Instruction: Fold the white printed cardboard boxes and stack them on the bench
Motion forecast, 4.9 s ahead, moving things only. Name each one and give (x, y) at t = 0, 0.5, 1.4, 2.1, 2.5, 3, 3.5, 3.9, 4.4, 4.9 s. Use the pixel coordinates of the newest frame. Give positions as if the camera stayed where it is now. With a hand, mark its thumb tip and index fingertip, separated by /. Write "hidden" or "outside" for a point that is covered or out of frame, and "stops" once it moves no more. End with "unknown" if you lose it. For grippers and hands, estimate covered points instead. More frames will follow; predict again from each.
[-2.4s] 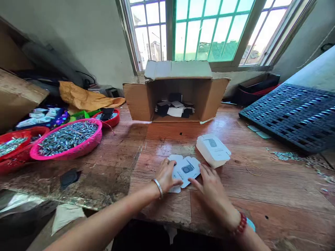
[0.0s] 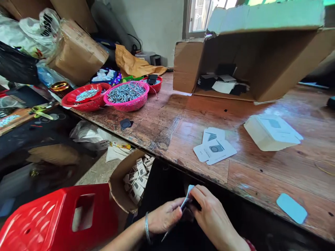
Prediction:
white printed cardboard box: (182, 206) (184, 205) (186, 206) (185, 220) (186, 221) (189, 221) (187, 222) (185, 224) (142, 174) hidden
left hand: (184, 213)/(199, 203) (190, 202)/(190, 211) (187, 198)/(176, 186) (185, 211)/(181, 207) (188, 207)/(176, 189) (190, 214)/(180, 194) (189, 209)/(184, 195) (187, 210)/(183, 206) (141, 164)/(137, 163) (173, 160)/(174, 161)
right hand: (193, 203)/(189, 206) (187, 206)/(191, 216) (192, 199)/(192, 200) (192, 206)/(193, 215) (193, 202)/(189, 202) (191, 199)/(186, 202) (193, 211)/(185, 202) (191, 209)/(190, 210) (206, 166)/(204, 158) (213, 154)/(222, 147)

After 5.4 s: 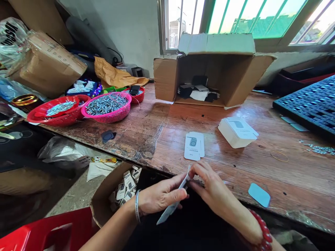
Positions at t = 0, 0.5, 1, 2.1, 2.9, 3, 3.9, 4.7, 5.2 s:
white printed cardboard box: (175, 197) (172, 216) (170, 195) (173, 216) (171, 226) (172, 226) (174, 224) (171, 228) (172, 230)
left hand: (190, 194)/(196, 178) (183, 223)/(186, 208) (174, 192)/(169, 183) (178, 210)/(167, 201) (176, 220)/(167, 201) (176, 221)/(168, 201) (193, 232)/(179, 200) (184, 220)/(171, 200) (172, 223)/(174, 200)
right hand: (192, 180)/(192, 182) (179, 204)/(189, 214) (175, 188)/(173, 193) (176, 190)/(175, 186) (177, 202)/(170, 205) (178, 201)/(171, 205) (179, 204)/(173, 209) (177, 206)/(177, 209) (178, 203)/(181, 210)

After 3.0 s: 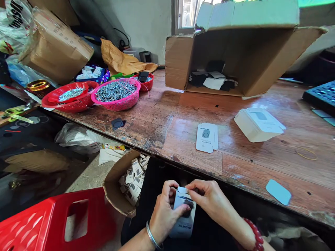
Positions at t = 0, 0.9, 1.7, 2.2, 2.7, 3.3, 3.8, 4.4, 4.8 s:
white printed cardboard box: (183, 213) (186, 211) (183, 215) (184, 217) (187, 222) (187, 225) (185, 227) (173, 216) (136, 182)
left hand: (187, 209)/(179, 189) (205, 221)/(190, 189) (196, 210)/(181, 189) (185, 211)/(184, 189) (180, 202)/(184, 193) (183, 208)/(182, 204) (182, 210)/(182, 209) (175, 193)/(171, 196) (134, 166)/(134, 168)
right hand: (189, 191)/(182, 194) (190, 193)/(184, 198) (189, 195)/(189, 199) (190, 192)/(193, 199) (193, 201)/(197, 209) (196, 215)/(199, 207) (194, 213)/(193, 209) (181, 195)/(181, 201) (185, 161)/(185, 153)

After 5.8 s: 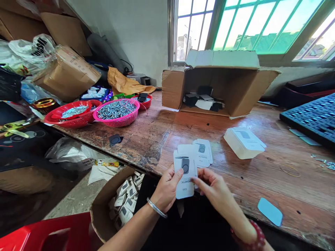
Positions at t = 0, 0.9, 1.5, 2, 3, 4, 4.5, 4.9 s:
white printed cardboard box: (185, 171) (183, 221) (182, 192) (189, 192) (180, 204) (185, 218) (183, 234) (182, 233)
left hand: (187, 169)/(190, 162) (186, 222)/(198, 213) (181, 186)/(176, 176) (185, 185)/(179, 172) (182, 183)/(173, 174) (189, 199)/(186, 188) (184, 212)/(182, 205) (182, 210)/(180, 207)
right hand: (193, 173)/(195, 173) (189, 203)/(191, 205) (188, 183)/(184, 187) (192, 179)/(191, 172) (190, 186)/(185, 186) (195, 194)/(190, 199) (191, 214)/(184, 213) (188, 216)/(186, 210)

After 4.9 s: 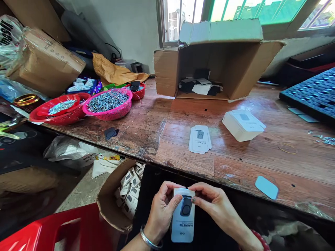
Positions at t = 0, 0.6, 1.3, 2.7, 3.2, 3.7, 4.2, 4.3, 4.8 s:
white printed cardboard box: (183, 215) (185, 229) (141, 189) hidden hidden hidden hidden hidden hidden
white printed cardboard box: (199, 139) (199, 139) (199, 139) (187, 184) (183, 199) (181, 191) (179, 219) (179, 221) (178, 228)
left hand: (182, 195)/(180, 192) (183, 210)/(180, 208) (137, 176)/(136, 175) (192, 183)/(196, 172) (189, 194)/(193, 192) (177, 181)/(168, 172) (171, 207)/(167, 190) (171, 210)/(169, 195) (170, 222)/(169, 205)
right hand: (189, 199)/(187, 194) (189, 210)/(190, 212) (182, 168)/(177, 163) (190, 177)/(193, 177) (189, 190)/(196, 193) (184, 182)/(187, 190) (187, 208)/(187, 192) (186, 208)/(186, 199) (186, 211)/(178, 214)

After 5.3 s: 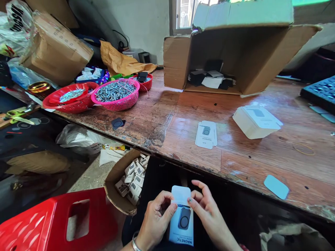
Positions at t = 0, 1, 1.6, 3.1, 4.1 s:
white printed cardboard box: (205, 135) (205, 135) (205, 135) (201, 141) (186, 196)
left hand: (177, 204)/(176, 207) (180, 197)/(183, 200) (180, 212)/(182, 208) (160, 159)/(165, 158) (182, 178)/(199, 192)
right hand: (189, 196)/(184, 188) (184, 200)/(184, 205) (189, 214)/(184, 208) (205, 141)/(201, 145) (194, 188)/(196, 188)

